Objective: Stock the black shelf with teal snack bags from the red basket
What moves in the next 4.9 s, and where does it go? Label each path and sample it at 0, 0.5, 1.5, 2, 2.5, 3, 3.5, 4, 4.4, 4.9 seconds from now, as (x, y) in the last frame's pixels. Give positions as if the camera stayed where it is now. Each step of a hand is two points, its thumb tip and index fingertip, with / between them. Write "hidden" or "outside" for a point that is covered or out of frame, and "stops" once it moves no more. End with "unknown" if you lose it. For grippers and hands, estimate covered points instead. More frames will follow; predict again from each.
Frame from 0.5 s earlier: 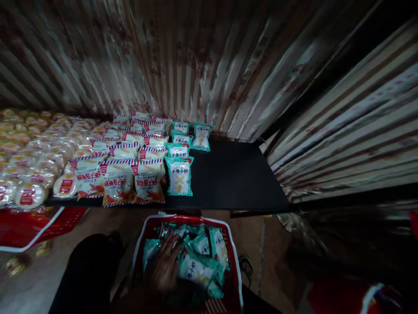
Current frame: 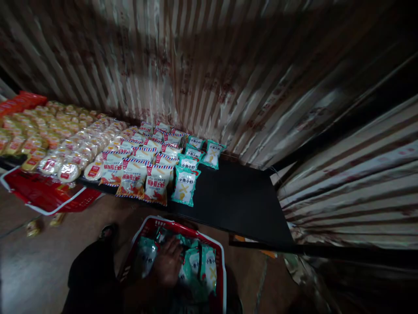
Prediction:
teal snack bag: (190, 266) outside outside outside outside outside outside outside outside outside
left hand: (177, 259)/(183, 250) (179, 288)/(180, 261) (185, 274)/(182, 257) (191, 283)/(187, 272) (197, 273)/(191, 260) (198, 270)/(196, 261) (202, 269)/(201, 252) (217, 282)/(210, 258) (214, 277)/(212, 252) (216, 258)/(215, 235)

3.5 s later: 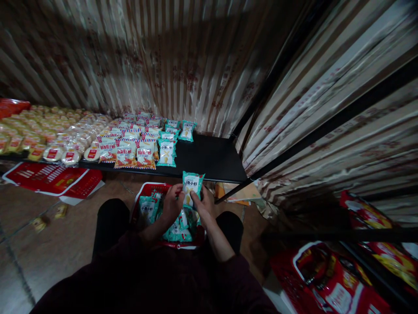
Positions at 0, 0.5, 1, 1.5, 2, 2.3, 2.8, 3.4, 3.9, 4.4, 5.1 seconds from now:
teal snack bag: (191, 188) (187, 184) (188, 183) (191, 177) (197, 168) (200, 165) (198, 163) (197, 152) (194, 141) (190, 135) (188, 134)
left hand: (184, 191)/(183, 185) (192, 190)/(189, 186) (189, 186)/(190, 182) (190, 180)/(191, 174) (188, 170)/(191, 166) (190, 171)/(195, 166) (192, 177)/(193, 167) (192, 165)/(192, 156) (192, 150)/(191, 145) (190, 144)/(190, 141) (189, 143)/(189, 140)
right hand: (192, 192)/(198, 183) (194, 194)/(193, 184) (195, 191)/(199, 182) (199, 186)/(198, 181) (194, 181)/(200, 172) (199, 177)/(204, 172) (203, 172)/(205, 169) (198, 159)/(201, 157) (195, 148)/(199, 146) (191, 141)/(194, 139) (190, 139)/(195, 136)

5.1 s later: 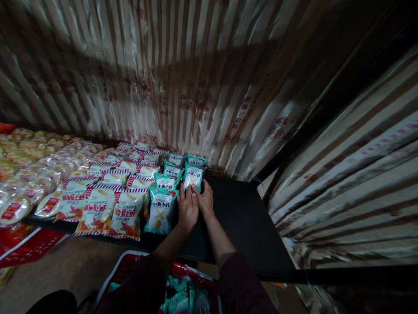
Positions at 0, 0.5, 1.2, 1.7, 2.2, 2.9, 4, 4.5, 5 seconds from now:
teal snack bag: (202, 303) (202, 303) (202, 303) (202, 303) (202, 303) hidden (188, 286) (184, 291) (188, 274)
left hand: (193, 194)/(193, 186) (193, 195)/(192, 187) (191, 194)/(189, 186) (192, 196)/(190, 187) (195, 208)/(193, 197) outside/(191, 299) outside outside unknown
right hand: (194, 185)/(201, 179) (195, 178)/(199, 174) (193, 180)/(202, 174) (192, 182)/(202, 176) (195, 191)/(202, 184) (188, 284)/(187, 263) outside outside/(199, 313) outside/(196, 311)

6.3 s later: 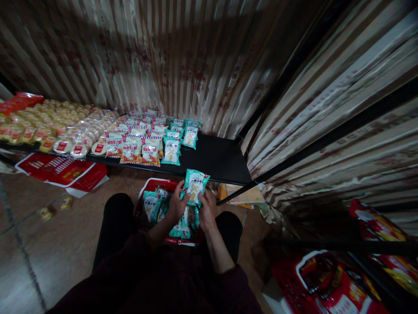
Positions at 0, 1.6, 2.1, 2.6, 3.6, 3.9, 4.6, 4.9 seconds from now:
teal snack bag: (195, 188) (190, 189) (191, 189) (192, 185) (203, 186) (200, 185) (198, 175) (199, 170)
left hand: (190, 194)/(185, 182) (189, 201)/(190, 194) (191, 187)/(192, 186) (192, 187)/(191, 181) (191, 192)/(190, 186) (192, 193)/(191, 186) (188, 183)/(186, 176) (189, 177)/(187, 171)
right hand: (200, 193)/(199, 187) (199, 196)/(200, 190) (202, 196)/(200, 190) (195, 198)/(194, 190) (204, 196)/(204, 191) (203, 195)/(205, 189) (203, 185)/(201, 180) (204, 178)/(203, 174)

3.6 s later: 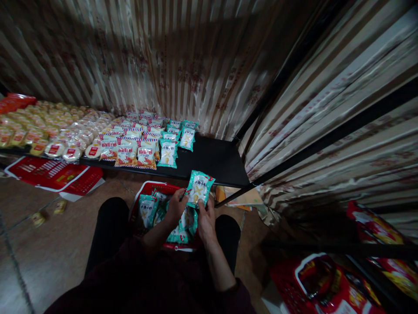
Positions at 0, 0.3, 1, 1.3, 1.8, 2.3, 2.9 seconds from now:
teal snack bag: (199, 189) (197, 188) (195, 178) (196, 173) (196, 163) (194, 152) (188, 144)
left hand: (188, 196)/(186, 190) (189, 197)/(188, 190) (184, 186)/(182, 179) (185, 180)/(183, 174) (186, 172)/(186, 166) (188, 164)/(189, 157) (190, 158)/(190, 151)
right hand: (201, 200)/(200, 194) (200, 199)/(201, 192) (199, 188)/(198, 183) (200, 181)/(199, 177) (200, 171)/(199, 168) (198, 159)/(196, 157) (194, 152)/(192, 150)

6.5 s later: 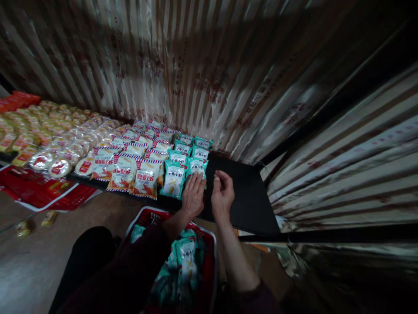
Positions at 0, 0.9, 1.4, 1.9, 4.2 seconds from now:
left hand: (201, 192)/(206, 181) (179, 264)/(181, 244) (179, 258)/(181, 238) unknown
right hand: (219, 178)/(218, 172) (193, 261)/(195, 249) (189, 260)/(190, 252) (198, 256)/(196, 247) (192, 273)/(195, 251)

